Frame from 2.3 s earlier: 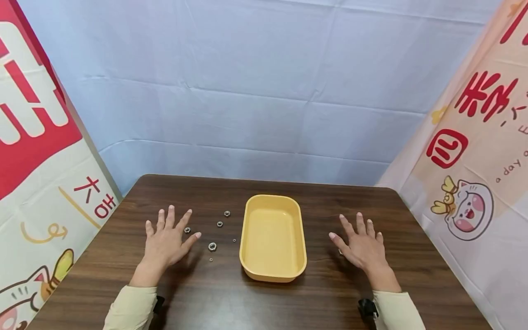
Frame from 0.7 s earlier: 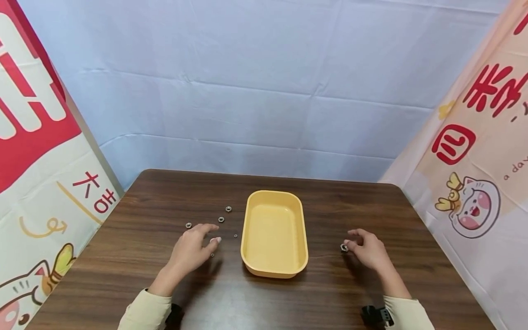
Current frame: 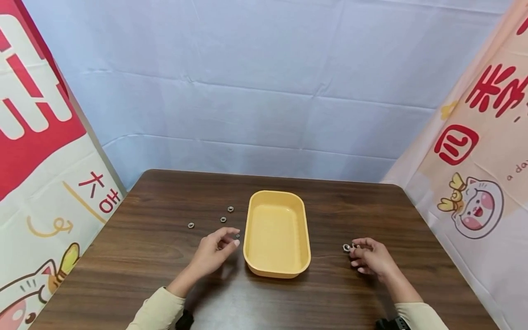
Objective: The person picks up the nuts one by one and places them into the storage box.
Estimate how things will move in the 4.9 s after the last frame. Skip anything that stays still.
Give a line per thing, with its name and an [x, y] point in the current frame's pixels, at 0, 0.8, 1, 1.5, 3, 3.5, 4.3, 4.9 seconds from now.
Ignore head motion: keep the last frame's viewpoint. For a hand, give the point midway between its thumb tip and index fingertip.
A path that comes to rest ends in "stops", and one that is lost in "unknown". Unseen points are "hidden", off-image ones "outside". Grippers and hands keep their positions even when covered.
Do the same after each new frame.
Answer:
large silver hex nut: [346, 247] [346, 247] [346, 247] [345, 246] [349, 236] [342, 231] [325, 223] [315, 216]
left hand: [245, 238] [253, 245] stops
right hand: [358, 246] [351, 248] [350, 247] [348, 249] [352, 238] [345, 233] [329, 224] [321, 217]

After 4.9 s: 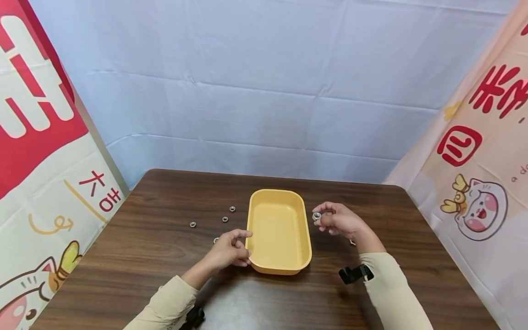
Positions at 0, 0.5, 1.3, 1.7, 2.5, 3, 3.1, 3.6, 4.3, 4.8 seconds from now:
large silver hex nut: [317, 216] [302, 212] [286, 210] [282, 215] [282, 224] stops
right hand: [323, 218] [306, 212] [291, 210] [294, 215] [288, 218] [282, 218] [283, 219] [291, 223] [310, 231] [329, 239]

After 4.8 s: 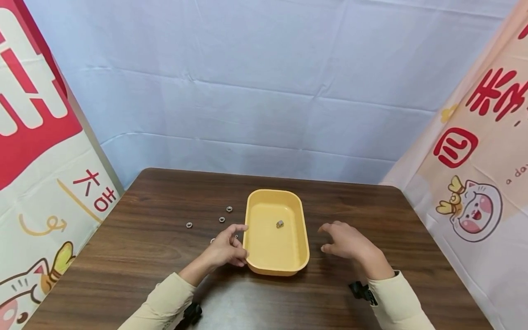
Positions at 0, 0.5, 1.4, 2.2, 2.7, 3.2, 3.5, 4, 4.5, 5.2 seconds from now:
large silver hex nut: [351, 242] [351, 242] [351, 242] [351, 242] [350, 242] [350, 244] [349, 243] [349, 243] [348, 240] [340, 237]
right hand: [326, 240] [340, 246] [356, 246] [361, 245] [355, 246] [356, 247] [355, 247] [355, 247] [353, 242] [345, 240]

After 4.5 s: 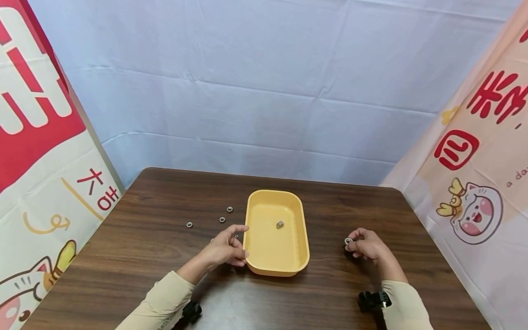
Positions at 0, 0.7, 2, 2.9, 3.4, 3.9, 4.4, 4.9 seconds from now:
large silver hex nut: [348, 241] [340, 238] [316, 228] [306, 221] [298, 217] [289, 215] [278, 217] [273, 224]
right hand: [353, 243] [345, 241] [323, 231] [313, 224] [306, 219] [296, 216] [284, 217] [285, 215]

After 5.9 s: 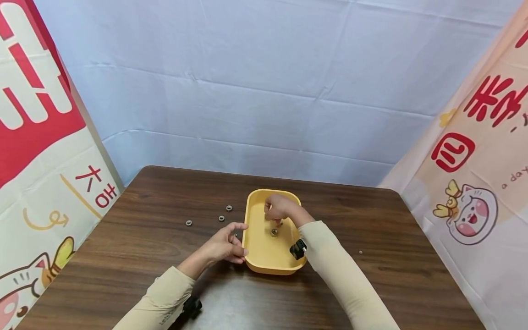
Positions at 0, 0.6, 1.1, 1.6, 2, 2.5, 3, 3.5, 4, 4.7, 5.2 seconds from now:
right hand: [273, 217] [274, 218] [282, 220] [295, 224] [303, 227] [322, 233] [338, 237] [352, 245] [365, 251] [371, 256] [366, 256]

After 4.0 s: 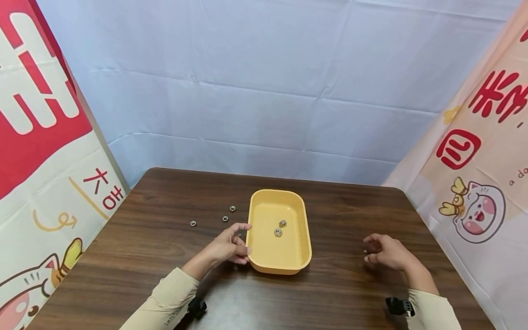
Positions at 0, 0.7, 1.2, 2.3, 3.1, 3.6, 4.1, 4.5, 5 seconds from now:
tiny silver nut: [365, 251] [365, 251] [364, 251] [363, 252] [359, 250] [350, 245] [336, 237] [330, 231] [324, 227]
right hand: [369, 250] [376, 255] [371, 255] [370, 256] [362, 250] [354, 245] [341, 236] [334, 231] [328, 228]

